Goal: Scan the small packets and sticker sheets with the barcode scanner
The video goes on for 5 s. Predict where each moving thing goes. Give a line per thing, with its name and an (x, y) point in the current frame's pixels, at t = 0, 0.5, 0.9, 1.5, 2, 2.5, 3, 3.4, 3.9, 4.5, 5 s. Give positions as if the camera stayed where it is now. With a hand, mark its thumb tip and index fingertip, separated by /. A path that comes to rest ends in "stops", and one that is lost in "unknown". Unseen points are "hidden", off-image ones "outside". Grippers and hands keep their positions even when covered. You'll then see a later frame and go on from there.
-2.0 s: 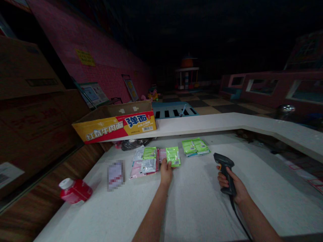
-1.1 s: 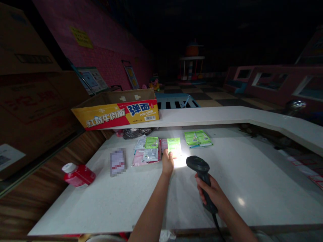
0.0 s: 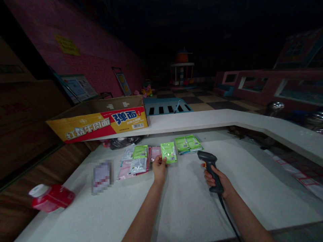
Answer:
black barcode scanner: (211, 168) (211, 167) (211, 166) (212, 166) (212, 167) (213, 167) (214, 167) (212, 170) (196, 184) (197, 184) (214, 169)
green packet: (169, 153) (185, 140) (183, 139) (182, 144) stops
pink packet: (155, 153) (155, 153) (155, 153) (155, 153) (155, 153) (161, 154) (167, 161) (166, 160) (163, 158) (163, 158) (167, 157)
left hand: (167, 156)/(165, 158) (188, 142)/(184, 143) (190, 142)/(189, 141) (178, 145)/(180, 146) (166, 159)/(162, 152) (159, 159)/(159, 154) (171, 167)/(159, 156) (162, 162)/(162, 161) (162, 161)/(160, 161) (162, 160)/(159, 161) (164, 160)/(162, 162)
right hand: (210, 166)/(203, 166) (211, 163)/(204, 164) (211, 162)/(204, 164) (211, 163)/(205, 164) (211, 165)/(206, 165) (211, 165)/(205, 165) (212, 166)/(206, 165) (210, 168)/(204, 167) (189, 185)/(189, 183) (190, 184)/(190, 183) (212, 166)/(207, 166)

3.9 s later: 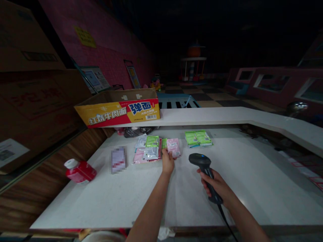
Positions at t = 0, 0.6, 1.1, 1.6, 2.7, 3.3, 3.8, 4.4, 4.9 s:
black barcode scanner: (205, 173) (207, 172) (224, 162) (224, 160) (224, 160) (225, 162) (225, 162) (222, 164) (200, 174)
pink packet: (173, 148) (174, 148) (178, 147) (189, 134) (192, 136) stops
green packet: (164, 144) (164, 144) (164, 144) (164, 144) (164, 144) (168, 146) (173, 148) stops
left hand: (172, 151)/(170, 150) (172, 150)/(169, 151) (175, 149)/(172, 152) (185, 137)/(185, 139) (176, 150)/(169, 144) (175, 155)/(169, 148) (173, 153)/(170, 146) (169, 152)/(169, 150) (169, 153)/(170, 149)
right hand: (199, 173)/(199, 172) (201, 172)/(200, 172) (223, 159)/(217, 159) (223, 157)/(217, 157) (223, 158)/(217, 157) (223, 159)/(219, 158) (224, 159)/(219, 158) (219, 161)/(214, 161) (193, 175)/(194, 172)

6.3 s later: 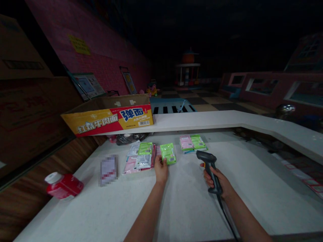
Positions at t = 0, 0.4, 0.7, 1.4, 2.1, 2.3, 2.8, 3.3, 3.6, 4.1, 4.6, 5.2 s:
black barcode scanner: (210, 169) (214, 166) (215, 164) (215, 164) (215, 165) (215, 166) (215, 167) (214, 167) (205, 172) (196, 181) (198, 180) (189, 175)
green packet: (168, 153) (184, 142) (194, 138) (196, 139) stops
pink packet: (158, 151) (158, 151) (158, 151) (158, 151) (158, 151) (162, 152) (167, 154) stops
left hand: (167, 157)/(164, 158) (183, 145)/(179, 147) (193, 141)/(191, 141) (195, 145)/(194, 144) (170, 156)/(165, 150) (170, 158)/(167, 153) (167, 160)/(165, 155) (167, 159)/(166, 155) (164, 159)/(163, 157) (163, 159)/(163, 157) unknown
right hand: (210, 167)/(203, 167) (213, 164)/(206, 163) (215, 162)/(208, 161) (214, 161)/(209, 160) (214, 163)/(209, 162) (214, 163)/(209, 162) (214, 164)/(209, 163) (212, 165)/(206, 164) (199, 171)/(198, 170) (188, 182)/(190, 181) (191, 180)/(192, 179) (182, 175)/(184, 176)

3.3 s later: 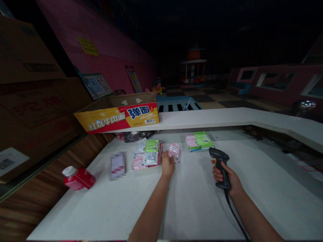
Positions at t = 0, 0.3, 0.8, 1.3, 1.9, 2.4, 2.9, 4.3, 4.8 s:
black barcode scanner: (221, 165) (212, 170) (202, 178) (205, 177) (196, 173) (217, 169) (219, 165) (220, 169) (220, 168)
pink packet: (174, 152) (172, 151) (172, 151) (172, 151) (172, 151) (174, 150) (185, 140) (192, 138) (192, 138)
right hand: (219, 163)/(213, 162) (206, 169)/(204, 167) (195, 179)/(196, 178) (198, 178)/(198, 177) (188, 172)/(190, 173) (214, 166)/(209, 167) (219, 162)/(213, 163) (218, 165)/(214, 165) (218, 166)/(215, 165)

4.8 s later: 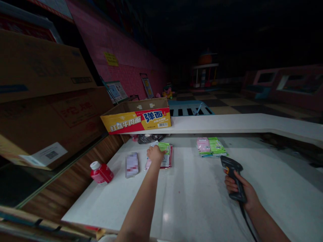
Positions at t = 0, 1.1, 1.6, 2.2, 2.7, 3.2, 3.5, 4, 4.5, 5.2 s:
black barcode scanner: (234, 175) (227, 178) (219, 182) (229, 176) (236, 175) (236, 173) (236, 173) (236, 172) (236, 174) (238, 178)
green packet: (163, 147) (185, 154) (185, 154) (186, 154) (192, 149) (211, 139) (214, 139) (214, 143) stops
left hand: (165, 151)/(157, 149) (182, 160)/(183, 160) (182, 161)/(184, 159) (182, 161)/(184, 161) (188, 155)/(189, 156) (209, 142)/(209, 143) (208, 141)/(208, 141) (213, 149)/(210, 143) (208, 149)/(207, 143) (164, 161)/(156, 162)
right hand: (231, 173)/(228, 171) (222, 175)/(217, 175) (211, 182)/(212, 181) (224, 174)/(220, 174) (235, 172)/(228, 172) (235, 169)/(228, 170) (235, 168)/(227, 169) (235, 169)/(228, 169) (236, 170)/(228, 170) (236, 175)/(230, 173)

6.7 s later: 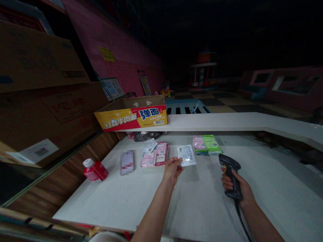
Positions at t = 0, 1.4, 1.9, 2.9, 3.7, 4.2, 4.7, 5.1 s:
black barcode scanner: (232, 173) (204, 192) (211, 184) (230, 170) (230, 170) (231, 172) stops
silver-white packet: (186, 155) (181, 157) (181, 157) (197, 138) (200, 141) stops
left hand: (184, 158)/(179, 161) (187, 161)/(186, 159) (187, 161)/(185, 159) (197, 140)/(197, 141) (195, 144)/(195, 142) (167, 144)/(169, 141) (151, 150)/(145, 149) (150, 147)/(145, 142)
right hand: (229, 171)/(224, 169) (195, 190)/(196, 188) (204, 184)/(202, 180) (230, 166)/(223, 166) (230, 165)/(223, 166) (230, 170)/(225, 169) stops

